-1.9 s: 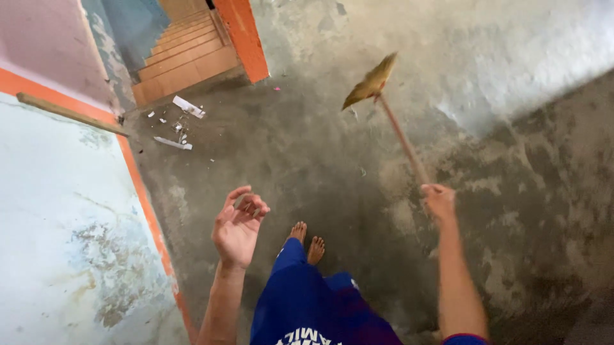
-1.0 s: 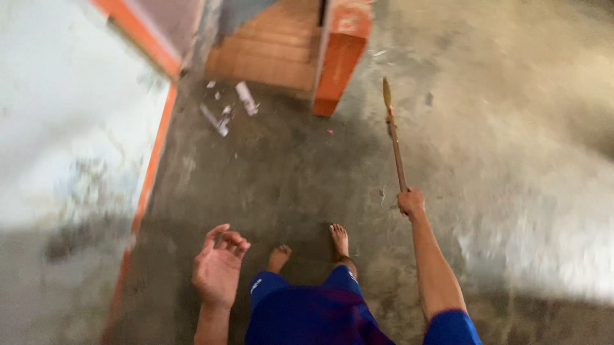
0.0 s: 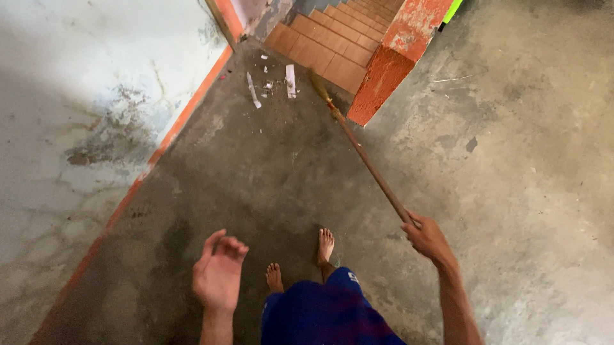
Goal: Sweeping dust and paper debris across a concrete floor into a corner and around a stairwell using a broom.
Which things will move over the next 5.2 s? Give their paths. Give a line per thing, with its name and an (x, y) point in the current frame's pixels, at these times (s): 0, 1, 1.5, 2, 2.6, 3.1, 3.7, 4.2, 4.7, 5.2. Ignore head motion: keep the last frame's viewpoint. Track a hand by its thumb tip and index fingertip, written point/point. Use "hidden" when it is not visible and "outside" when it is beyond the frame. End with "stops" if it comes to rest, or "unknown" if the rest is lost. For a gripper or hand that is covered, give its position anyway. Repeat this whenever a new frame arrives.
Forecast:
straw broom with wooden handle: (359, 149) (303, 173) (357, 162) (331, 171) (307, 172) (300, 171) (274, 183) (285, 193) (288, 103) (279, 162)
left hand: (204, 254)/(222, 232) (239, 249)/(255, 227) (221, 263)/(236, 243) (193, 269)/(213, 246) (157, 244)/(180, 225) (148, 253)/(171, 233) (141, 256)/(164, 234) (142, 256)/(161, 232) (174, 215)/(189, 196) (190, 185)/(203, 168)
right hand: (401, 224)/(400, 213) (369, 257)/(366, 243) (396, 238)/(396, 232) (372, 240)/(373, 234) (334, 246)/(338, 236) (329, 248)/(334, 238) (322, 246)/(327, 250) (326, 192)/(330, 196) (332, 157)/(335, 161) (316, 160)/(316, 163)

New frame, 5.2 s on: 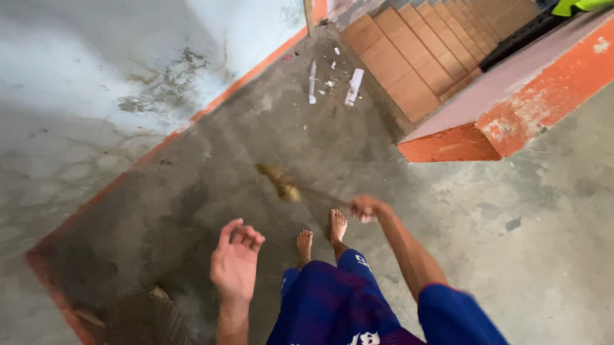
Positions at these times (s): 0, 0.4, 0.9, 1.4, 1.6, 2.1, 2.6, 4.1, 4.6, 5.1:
straw broom with wooden handle: (312, 192) (350, 105) (383, 174) (326, 128) (289, 146) (299, 133) (313, 122) (308, 79) (362, 70) (370, 21)
wide white paper strip: (354, 86) (354, 86) (354, 86) (354, 86) (354, 86) (354, 86) (368, 33) outside stops
narrow whitish wrapper strip: (312, 82) (316, 58) hidden hidden hidden hidden hidden hidden hidden hidden
small paper scraps and dust: (331, 82) (341, 56) (343, 64) (343, 64) (343, 64) (343, 64) (334, 59) outside (346, 6) outside
left hand: (221, 247)/(239, 223) (226, 253)/(241, 230) (248, 216)/(265, 199) (219, 185)/(238, 171) (198, 177)/(218, 161) (154, 198)/(170, 180) (164, 180)/(182, 163) (235, 63)/(250, 58) (239, 55)/(254, 50) (236, 58)/(252, 52)
right hand: (349, 205)/(347, 208) (361, 163)/(362, 165) (410, 211)/(409, 212) (348, 196)/(352, 188) (333, 203)/(332, 205) (331, 155)/(330, 160) (341, 184)/(344, 185) (351, 122)/(347, 126) (385, 91)/(384, 99) (386, 84)/(384, 91)

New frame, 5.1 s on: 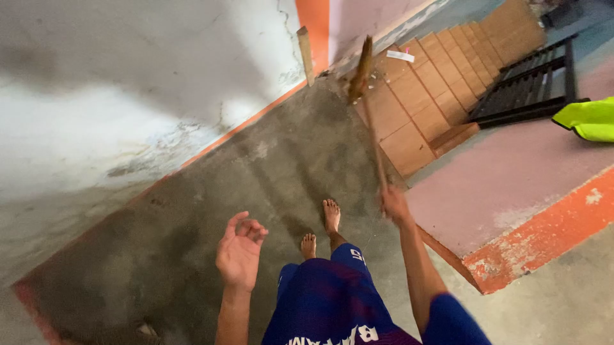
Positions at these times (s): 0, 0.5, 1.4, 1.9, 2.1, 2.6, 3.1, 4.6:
straw broom with wooden handle: (370, 125) (363, 187) (315, 186) (363, 98) (345, 123) (290, 208) (353, 121) (392, 167)
left hand: (229, 234)/(245, 214) (231, 228)/(248, 208) (223, 234)/(239, 212) (215, 241)/(230, 221) (213, 239)/(231, 218) (209, 248)/(226, 225) (206, 254)/(222, 230) (245, 152)/(267, 141)
right hand: (382, 191)/(379, 197) (402, 215)/(402, 220) (356, 228)/(352, 227) (366, 151)/(368, 156) (366, 189)/(366, 192) (329, 218)/(331, 223) (355, 174)/(357, 177) (374, 244)/(382, 240)

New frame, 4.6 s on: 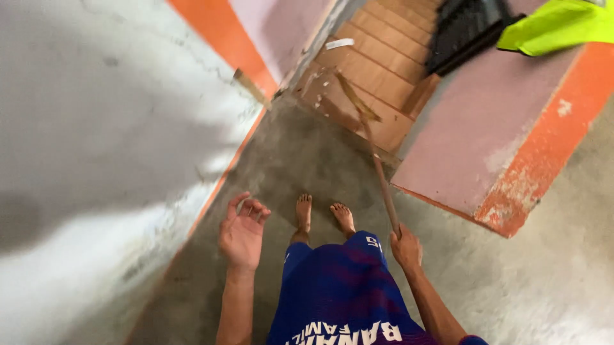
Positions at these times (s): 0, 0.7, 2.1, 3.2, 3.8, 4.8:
straw broom with wooden handle: (374, 153) (323, 105) (275, 218) (313, 200) (337, 138) (350, 153)
left hand: (230, 215)/(246, 194) (172, 202)/(194, 184) (157, 205)/(178, 190) (171, 206)/(194, 193) (163, 216)/(184, 201) (195, 209)/(217, 193)
right hand: (390, 230)/(396, 223) (326, 176)/(331, 175) (316, 209)/(318, 207) (349, 213)/(347, 213) (345, 205)/(353, 196) (341, 227)/(353, 221)

